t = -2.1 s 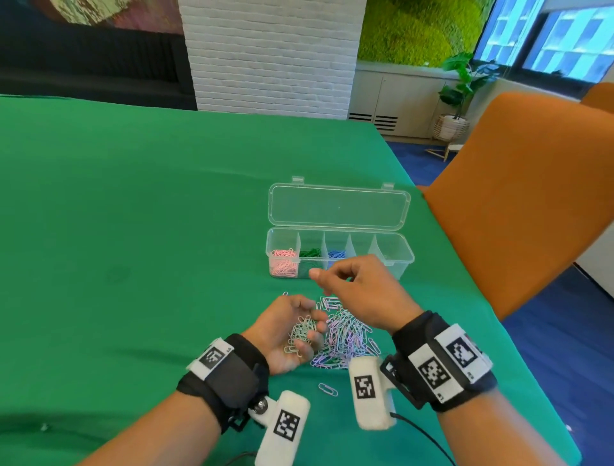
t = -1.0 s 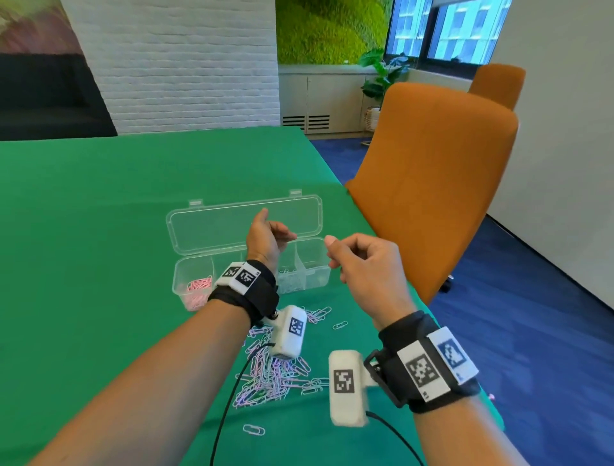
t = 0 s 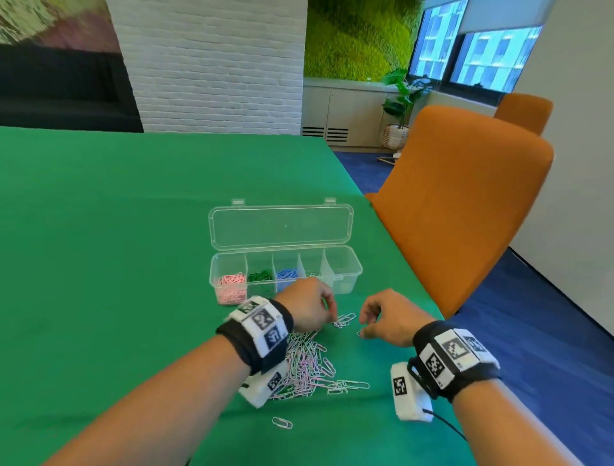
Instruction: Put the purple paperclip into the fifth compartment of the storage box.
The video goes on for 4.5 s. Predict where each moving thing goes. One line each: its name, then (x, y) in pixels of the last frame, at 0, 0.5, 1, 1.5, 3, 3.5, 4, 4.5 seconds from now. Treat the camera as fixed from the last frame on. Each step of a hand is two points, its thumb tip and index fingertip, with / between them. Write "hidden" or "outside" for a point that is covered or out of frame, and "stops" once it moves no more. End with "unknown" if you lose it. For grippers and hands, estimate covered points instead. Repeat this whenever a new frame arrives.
left hand: (335, 315)/(337, 316) (319, 322)/(319, 321) (321, 311)/(318, 312) (322, 316)/(315, 317) (286, 316)/(296, 332) (284, 316)/(278, 334) (287, 317)/(302, 327) (285, 316)/(274, 333)
right hand: (360, 336)/(363, 327) (353, 317)/(343, 312) (364, 337)/(359, 338) (345, 327)/(349, 326) (297, 313)/(307, 323) (313, 341)/(321, 345) (292, 329)/(298, 333) (303, 335)/(316, 342)

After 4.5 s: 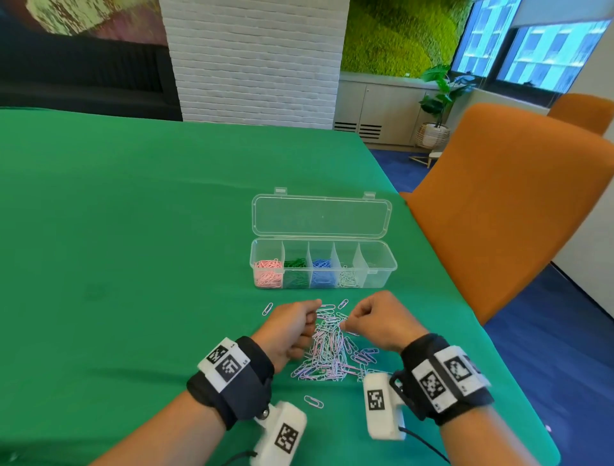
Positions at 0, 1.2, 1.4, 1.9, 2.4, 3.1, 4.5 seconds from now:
bunch of white paperclips: hidden hidden hidden (313, 330) hidden hidden (330, 354)
left hand: (320, 303)/(310, 317) (335, 347)/(342, 351) (339, 328)/(341, 337) (330, 311)/(328, 319) (363, 326)/(351, 341) (351, 359)/(353, 365) (343, 332)/(357, 333)
right hand: (337, 322)/(349, 331) (369, 328)/(370, 335) (360, 321)/(365, 327) (319, 319)/(321, 323) (385, 359)/(390, 361) (394, 371)/(393, 369) (328, 330)/(339, 334)

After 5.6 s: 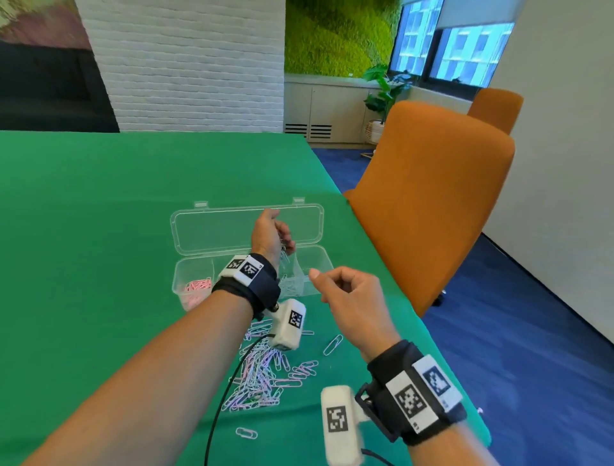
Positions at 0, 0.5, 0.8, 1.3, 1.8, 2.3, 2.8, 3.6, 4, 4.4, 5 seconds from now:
bunch of white paperclips: (285, 256) (286, 282) (286, 282) hidden hidden hidden hidden hidden hidden hidden hidden
bunch of white paperclips: hidden hidden hidden hidden hidden hidden hidden hidden (238, 347) (223, 356) (228, 349)
left hand: (277, 213)/(284, 229) (273, 211)/(295, 233) (282, 207)/(307, 229) (268, 299)/(264, 304) (260, 364)/(259, 357) (248, 367)/(255, 364) (218, 350)/(231, 352) (234, 367)/(230, 374) (235, 346)/(247, 336) (229, 333)/(241, 343) (227, 338)/(246, 336)
right hand: (311, 269)/(320, 294) (322, 265)/(331, 291) (323, 267)/(331, 292) (316, 325)/(319, 333) (277, 364)/(284, 371) (292, 357)/(280, 359) (255, 360)/(250, 366) (263, 357)/(264, 367) (258, 337)/(258, 341) (236, 340)/(231, 349) (256, 372)/(263, 378)

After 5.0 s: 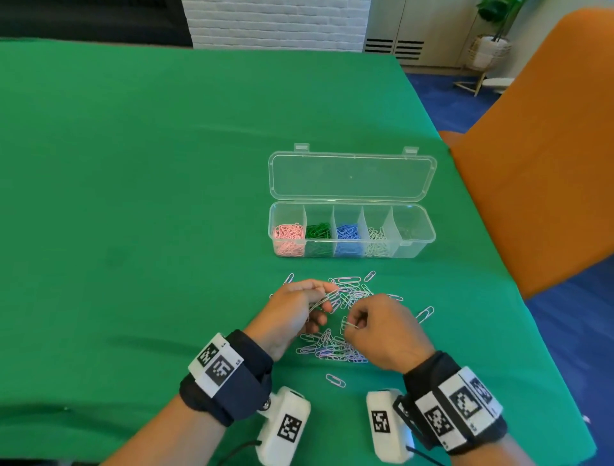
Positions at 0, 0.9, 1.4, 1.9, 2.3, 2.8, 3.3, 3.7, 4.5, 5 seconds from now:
bunch of white paperclips: (319, 302) (312, 311) (310, 309) (311, 309) hidden hidden hidden (302, 311) (293, 320) hidden
left hand: (319, 292)/(338, 293) (313, 273)/(342, 291) (299, 265)/(338, 289) (302, 256)/(334, 286) (321, 305)/(303, 315) (310, 331)/(310, 327) (316, 322)/(307, 320) (313, 308)/(309, 308) (311, 319)/(310, 342) (301, 321)/(312, 334)
right hand: (345, 328)/(352, 336) (350, 311)/(353, 325) (336, 302)/(342, 311) (319, 277)/(321, 284) (351, 306)/(354, 314) (342, 319)/(341, 326) (360, 309)/(363, 316) (327, 303)/(335, 303) (337, 348)/(332, 346) (338, 335)/(330, 337)

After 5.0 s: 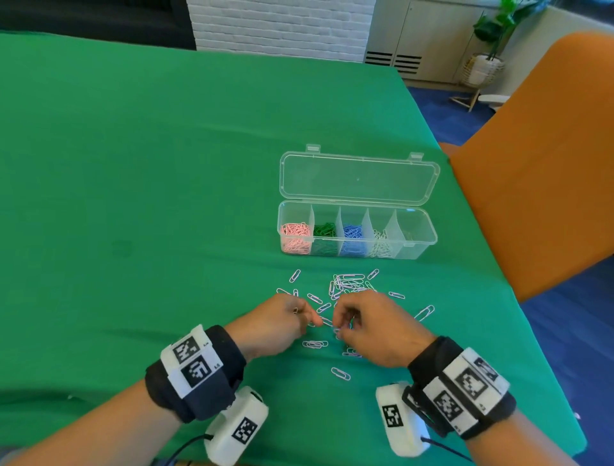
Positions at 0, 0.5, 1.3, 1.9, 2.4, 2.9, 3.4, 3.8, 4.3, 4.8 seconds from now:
bunch of white paperclips: hidden hidden hidden hidden (312, 309) hidden hidden hidden (323, 315) (330, 319)
left hand: (308, 315)/(318, 328) (335, 336)/(329, 342) (322, 332)/(318, 332) (323, 336)/(307, 336) (320, 305)/(322, 298) (344, 330)/(339, 322) (341, 320)/(328, 321) (332, 315)/(319, 321) (342, 308)/(337, 311) (346, 306)/(355, 314)
right hand: (343, 329)/(336, 330) (343, 321)/(350, 311) (374, 275)/(378, 277) (355, 322)/(351, 321) (359, 325)/(357, 330) (349, 331)/(354, 331) (367, 338)/(359, 334) (369, 340)/(371, 340) (364, 320)/(360, 314) (346, 304)/(343, 304)

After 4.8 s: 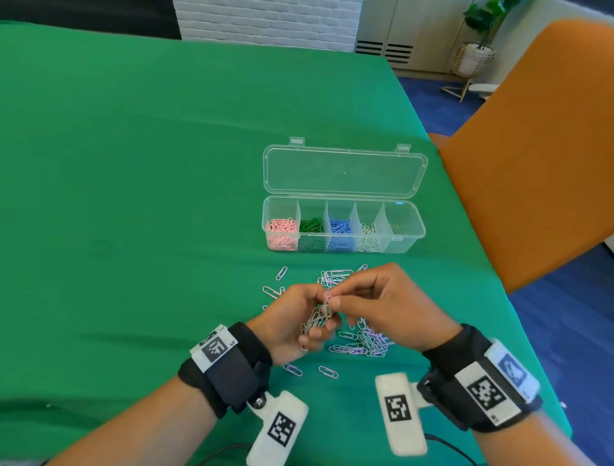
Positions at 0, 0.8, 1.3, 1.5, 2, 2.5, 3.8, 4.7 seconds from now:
bunch of white paperclips: (316, 318) (294, 298) (294, 297) hidden hidden hidden hidden hidden
left hand: (332, 304)/(341, 312) (313, 288)/(300, 297) (311, 286)/(297, 296) (318, 285)/(304, 300) (350, 311)/(356, 316) (343, 314)/(347, 316) (342, 310)/(328, 313) (343, 271)/(328, 290)
right hand: (332, 302)/(328, 303) (334, 329)/(337, 328) (326, 223)/(337, 228) (326, 200)/(342, 209) (372, 333)/(375, 329) (364, 338)/(372, 337) (374, 322)/(373, 314) (361, 338)/(356, 333)

